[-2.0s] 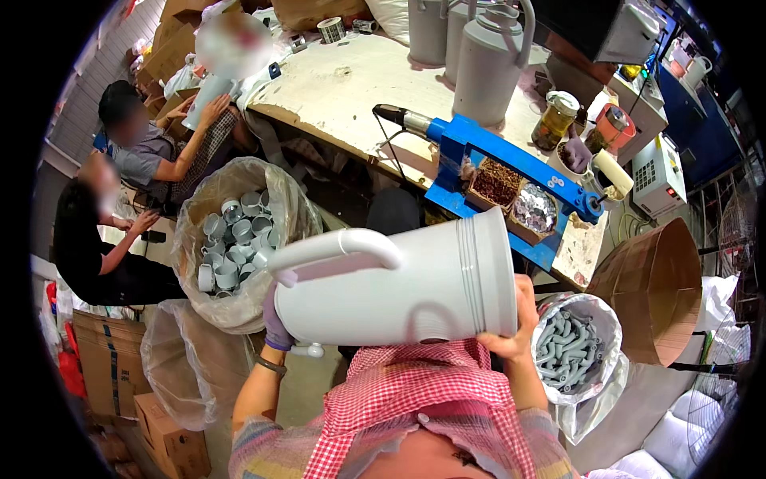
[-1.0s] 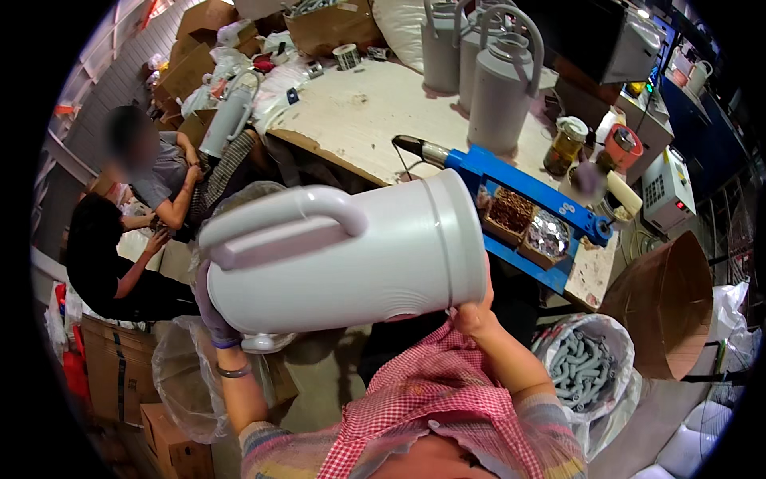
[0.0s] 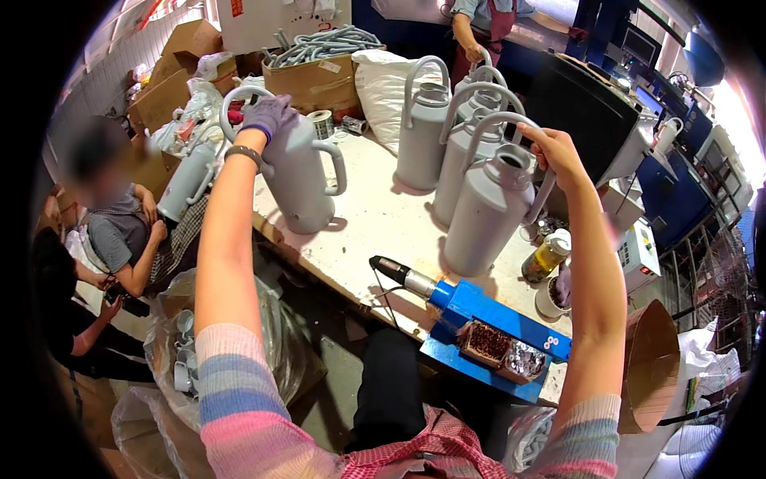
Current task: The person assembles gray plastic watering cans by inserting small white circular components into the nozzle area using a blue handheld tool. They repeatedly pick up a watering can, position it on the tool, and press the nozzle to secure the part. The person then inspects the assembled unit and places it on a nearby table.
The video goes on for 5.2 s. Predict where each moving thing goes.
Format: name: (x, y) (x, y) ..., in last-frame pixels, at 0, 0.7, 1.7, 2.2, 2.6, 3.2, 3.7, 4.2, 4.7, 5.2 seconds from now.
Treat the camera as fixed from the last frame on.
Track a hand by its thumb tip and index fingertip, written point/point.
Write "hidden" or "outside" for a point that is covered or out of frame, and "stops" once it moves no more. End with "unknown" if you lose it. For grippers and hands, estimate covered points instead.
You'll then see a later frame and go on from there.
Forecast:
gray plastic jug body with loop handle: (491, 213) (442, 307) (618, 415) (611, 412) (613, 408) (589, 404) (611, 412) (581, 407) (581, 403) (557, 356)
left hand: (287, 108)/(279, 95) (344, 336)/(344, 308) (481, 336)/(485, 328) (506, 364)/(508, 352) (586, 347)/(587, 333) (584, 349)/(588, 337) (530, 351)/(540, 339) (585, 350)/(590, 340) (583, 354)/(586, 332) (522, 345)/(520, 350)
right hand: (522, 122)/(525, 135) (653, 315)/(621, 303) (608, 473)/(609, 458) (605, 471)/(603, 458) (599, 468)/(598, 455) (589, 467)/(588, 454) (618, 455)/(618, 442) (617, 459)/(620, 446) (632, 447)/(632, 434) (636, 380)/(630, 364)

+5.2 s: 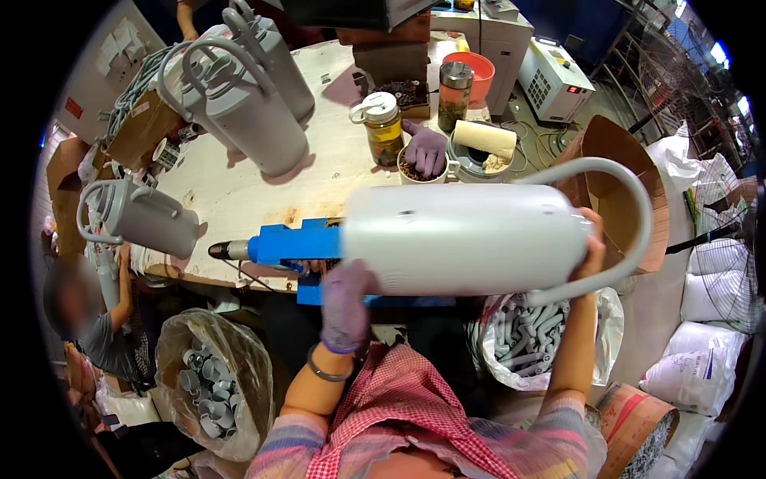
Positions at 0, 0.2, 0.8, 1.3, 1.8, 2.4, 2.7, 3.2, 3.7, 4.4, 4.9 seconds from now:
gray plastic jug body with loop handle: (461, 239) (395, 231) (394, 235) (385, 242) (384, 235) (375, 224) (384, 227) (393, 232) (389, 238) (382, 243) (384, 242)
gray plastic side handle: hidden hidden hidden hidden (516, 314) (585, 351) (546, 325) (613, 314) (645, 311) (390, 144) (389, 146)
left hand: (354, 266)/(368, 268) (298, 250)/(312, 258) (304, 268)/(310, 267) (286, 260)/(286, 247) (290, 252)/(288, 242) (285, 245)/(282, 230) (294, 244)/(293, 233) (312, 251)/(307, 237) (324, 255)/(320, 244) (330, 256)/(327, 247) (330, 258)/(327, 250)
right hand: (589, 238)/(575, 215) (528, 233)/(517, 207) (516, 246)/(507, 217) (510, 321)/(520, 325) (512, 325)/(522, 322) (558, 362)/(564, 357) (542, 341)/(550, 336) (593, 329)/(618, 307) (645, 339)/(655, 278) (399, 149)/(395, 152) (404, 165)/(395, 148)

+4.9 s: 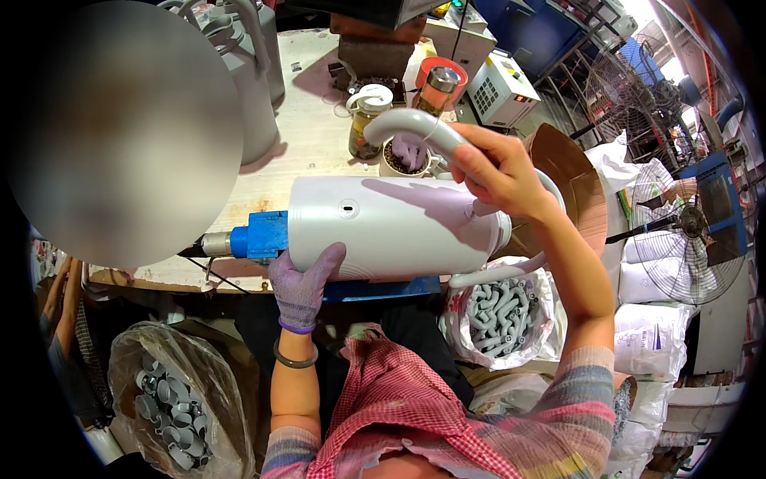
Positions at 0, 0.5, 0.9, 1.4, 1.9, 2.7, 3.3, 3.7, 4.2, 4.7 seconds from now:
gray plastic jug body with loop handle: (393, 228) (392, 226) (388, 224) (389, 232) (496, 250) (509, 250) (505, 248) (505, 257) (514, 255) (520, 244)
gray plastic side handle: (433, 132) (411, 149) (409, 157) (397, 161) (535, 197) (556, 233) (556, 231) (554, 240) (559, 242) (551, 208)
small white washer: hidden hidden hidden hidden (398, 223) (398, 223) (398, 223) (387, 230) (427, 220) (470, 210)
left hand: (337, 245)/(326, 239) (339, 246)/(325, 236) (340, 248)/(327, 241) (336, 251)/(321, 231) (353, 247)/(345, 235) (462, 213)/(459, 202) (402, 238)/(398, 195) (382, 245)/(390, 228) (457, 220)/(462, 205) (456, 216)/(447, 181)
right hand: (455, 150)/(431, 135) (427, 153)/(410, 155) (426, 170)/(410, 157) (404, 187)/(397, 156) (544, 207)/(540, 195) (561, 236)/(562, 246) (560, 232)/(558, 241) (554, 241)/(555, 249) (558, 245)/(559, 251) (552, 208)/(547, 210)

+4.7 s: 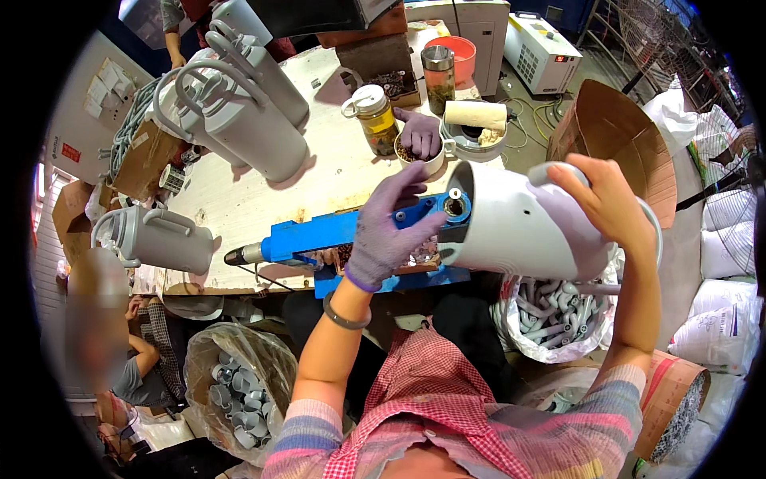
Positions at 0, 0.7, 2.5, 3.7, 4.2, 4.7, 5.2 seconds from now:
gray plastic jug body with loop handle: (527, 223) (476, 207) hidden (415, 278) (385, 272) (333, 271) (327, 285)
gray plastic side handle: (560, 174) (481, 154) hidden (336, 231) (296, 226) (244, 237) (233, 253)
left hand: (438, 202)/(424, 167) (428, 205)/(435, 215) (463, 296)/(472, 289) (336, 340)/(351, 325) (309, 344)/(325, 329) (283, 343)/(291, 327) (281, 356)/(287, 338)
right hand: (556, 173)/(559, 177) (467, 151)/(496, 160) unknown

